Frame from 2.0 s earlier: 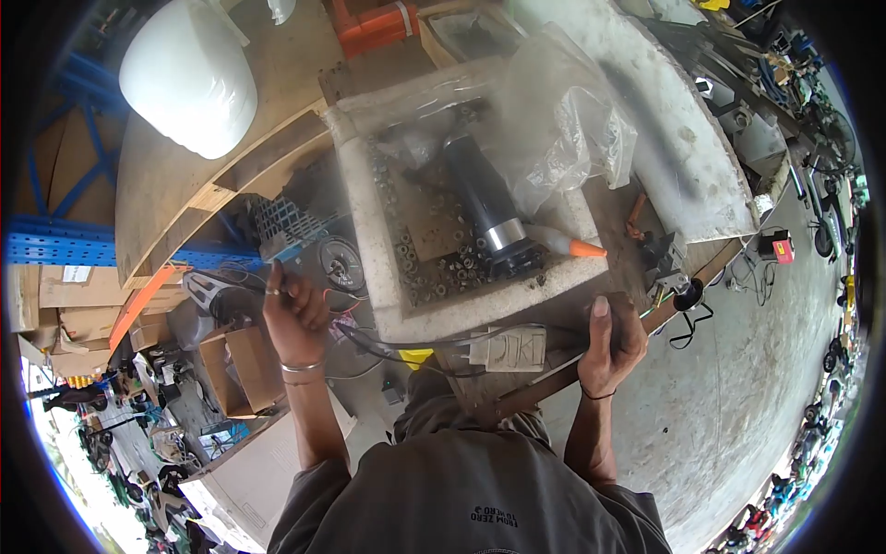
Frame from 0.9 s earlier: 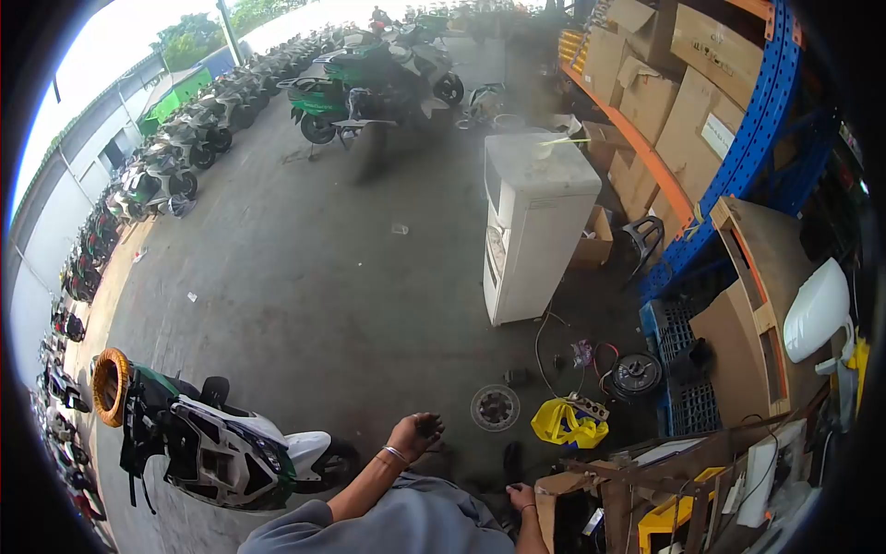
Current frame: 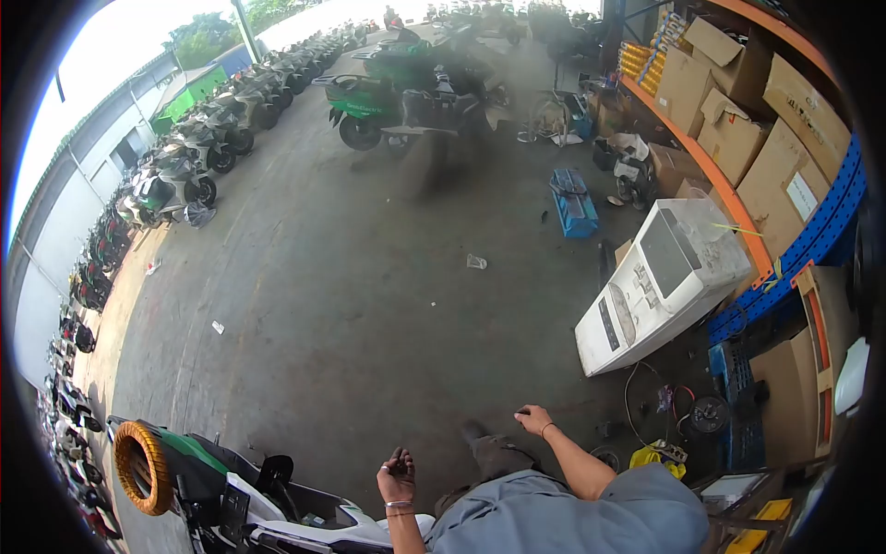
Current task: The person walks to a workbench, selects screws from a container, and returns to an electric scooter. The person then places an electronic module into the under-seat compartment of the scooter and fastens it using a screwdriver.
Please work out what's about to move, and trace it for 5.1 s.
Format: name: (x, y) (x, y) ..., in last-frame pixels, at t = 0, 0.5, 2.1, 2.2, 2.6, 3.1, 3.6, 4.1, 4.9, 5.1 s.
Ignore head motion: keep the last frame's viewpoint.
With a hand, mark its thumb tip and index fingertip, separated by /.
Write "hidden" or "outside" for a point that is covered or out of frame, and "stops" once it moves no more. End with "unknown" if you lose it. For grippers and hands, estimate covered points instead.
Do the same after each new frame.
black cylinder with silver band: hidden hidden hidden hidden hidden hidden (760, 505) (663, 533) (612, 495) (594, 453)
left hand: (392, 462)/(398, 449) (416, 450)/(428, 450) (566, 490)/(566, 492) (558, 486)/(558, 478) (552, 475)/(557, 466) (569, 475)/(574, 479) (583, 494)/(582, 504) (536, 516)/(537, 526) (470, 462)/(475, 457) (456, 431)/(462, 428)
right hand: (518, 417)/(521, 415) (574, 457)/(575, 457) unknown

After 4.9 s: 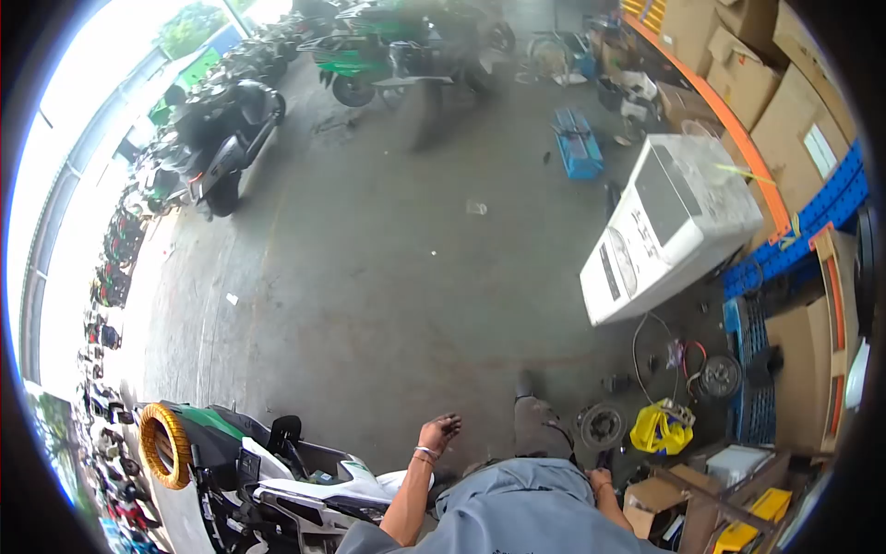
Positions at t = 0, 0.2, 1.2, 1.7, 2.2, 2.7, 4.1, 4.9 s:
black cylinder with silver band: (604, 461) (585, 413) (395, 212) (339, 171) (294, 140) (280, 134) (276, 90) (295, 59)
left hand: (447, 420)/(454, 414) (435, 386)/(442, 384) (293, 268)/(303, 270) (272, 227)/(277, 230) (259, 209)/(262, 210) (230, 174)/(234, 175) (243, 111)/(243, 112) (265, 82)/(262, 82)
right hand: (587, 469)/(588, 469) (585, 408)/(590, 407) (389, 211)/(397, 212) (333, 170)/(341, 171) (290, 142)/(295, 143) (276, 135)/(282, 136) (274, 90)/(277, 91) (292, 59)/(295, 60)

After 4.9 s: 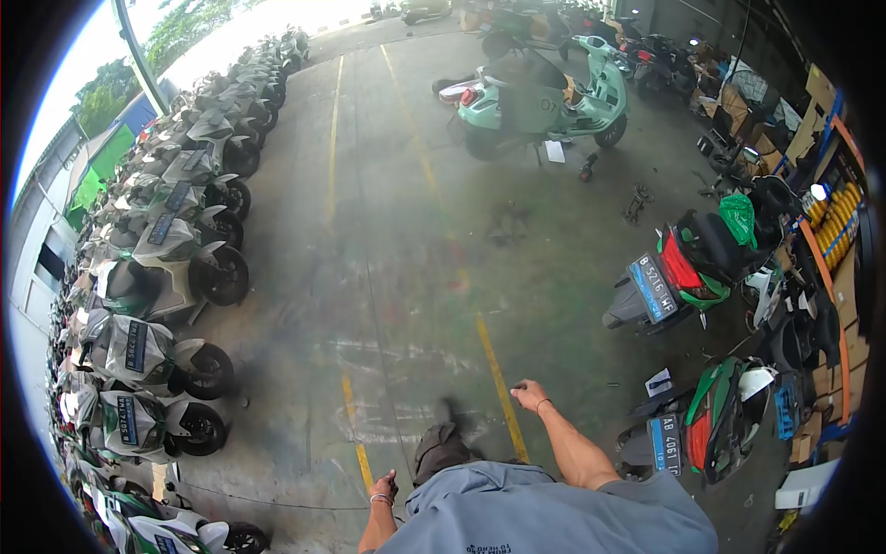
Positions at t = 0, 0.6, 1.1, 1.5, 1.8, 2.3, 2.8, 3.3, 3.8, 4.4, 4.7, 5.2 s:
black cylinder with silver band: (519, 388) (525, 287) (538, 198) (536, 128) (514, 90) (556, 100) hidden hidden hidden hidden hidden hidden
black and silver electronic module: hidden hidden hidden hidden hidden hidden (571, 100) (568, 102) (577, 89) (524, 61) (508, 54) (507, 66)
left hand: (394, 471)/(389, 480) (399, 260)/(397, 266) (435, 181)/(435, 185) (472, 121)/(474, 125) (497, 85)/(499, 90) (505, 74)/(507, 76) (514, 77)/(519, 76) (517, 72)/(522, 70) (496, 83)/(499, 85) (495, 65)/(494, 71) (496, 72)/(494, 76) (495, 73)/(493, 77)
right hand: (512, 395)/(515, 391) (519, 284)/(521, 288) (533, 197)/(536, 201) (532, 126)/(532, 130) (512, 88)/(513, 92) (552, 98)/(553, 102) (572, 106)/(580, 111) (565, 110)/(574, 108) (576, 94)/(578, 100) (531, 64)/(532, 73) (509, 58)/(512, 65) (503, 71)/(518, 74)

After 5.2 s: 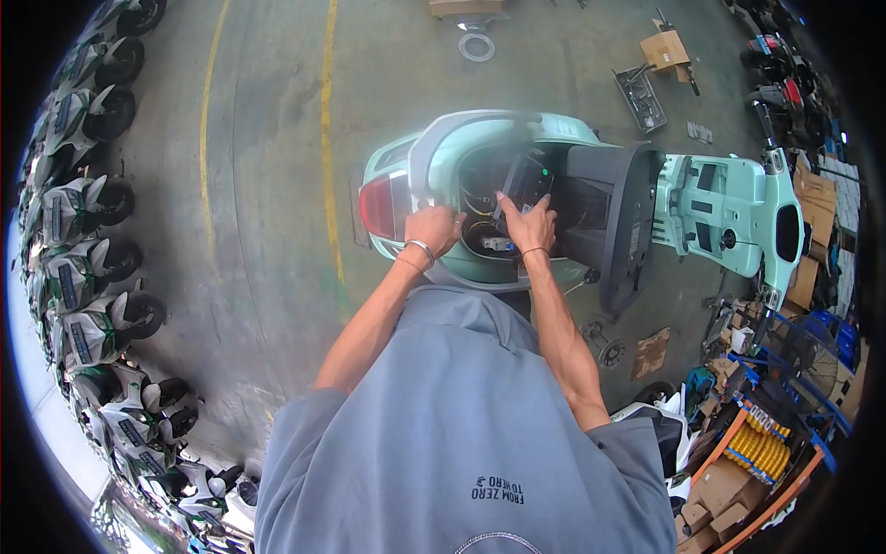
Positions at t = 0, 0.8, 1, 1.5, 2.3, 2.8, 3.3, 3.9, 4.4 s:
black and silver electronic module: (523, 191) (527, 191) (528, 192) (531, 188) (543, 188) (522, 174) (522, 176) (532, 169) (527, 170)
left hand: (462, 216)/(450, 221) (472, 174)/(462, 167) (473, 180)/(468, 165) (484, 166)/(477, 160) (480, 208)/(465, 212) (485, 202)/(477, 206) (486, 199)/(477, 200) (471, 180)/(479, 197) (463, 191)/(468, 203)
right hand: (500, 198)/(552, 198) (540, 184)/(546, 189) (541, 183)/(547, 187) (542, 176)/(547, 179) (561, 182)/(556, 180) (539, 168)/(540, 167) (544, 186)/(554, 185) (524, 193)/(529, 185) (478, 211)/(480, 204)

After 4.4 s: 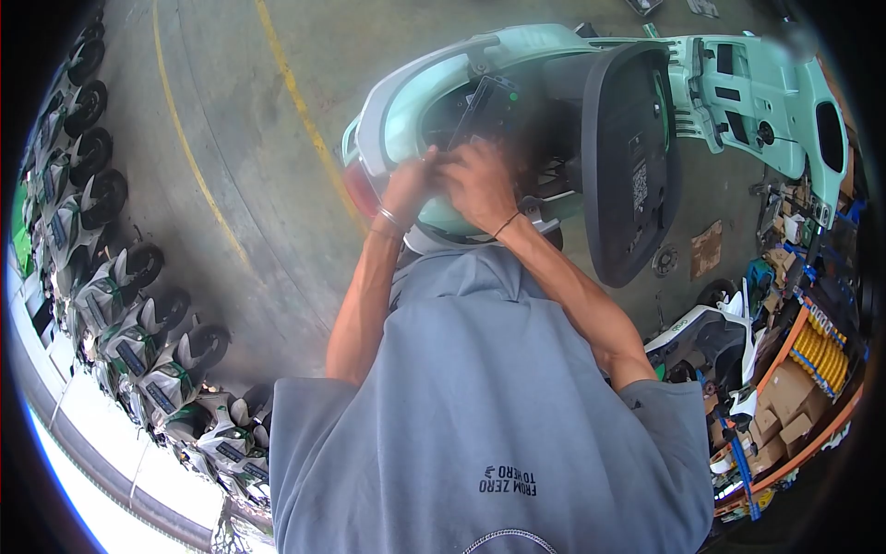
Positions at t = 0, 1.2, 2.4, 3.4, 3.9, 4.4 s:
left hand: (432, 155)/(445, 163) (448, 164)/(441, 155) stops
right hand: (446, 180)/(447, 172) (471, 147)/(471, 142) (467, 147)/(469, 143) (465, 147)/(469, 145) (463, 148)/(462, 148) (456, 147)/(463, 141)

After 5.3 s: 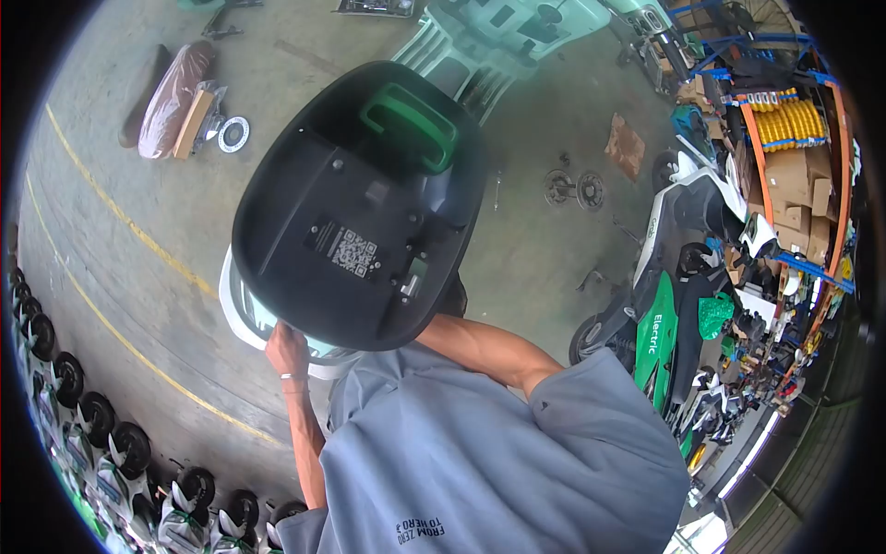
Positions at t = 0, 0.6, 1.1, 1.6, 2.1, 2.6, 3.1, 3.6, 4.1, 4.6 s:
green and black screwdriver: hidden hidden (466, 124) (540, 146) (653, 457) (202, 415) (228, 382) (232, 370) (231, 369) (225, 365)
left hand: (295, 322)/(289, 320) (303, 321)/(295, 318) (322, 333)/(315, 333) (309, 323)/(304, 323) (293, 321)/(296, 319) (292, 312)/(299, 311) stops
right hand: (323, 306)/(328, 297) (489, 140)/(486, 147) (464, 121)/(479, 119) (540, 142)/(538, 135) outside/(770, 522) (214, 419)/(173, 406) (233, 377)/(200, 361) (238, 367)/(208, 347) stops

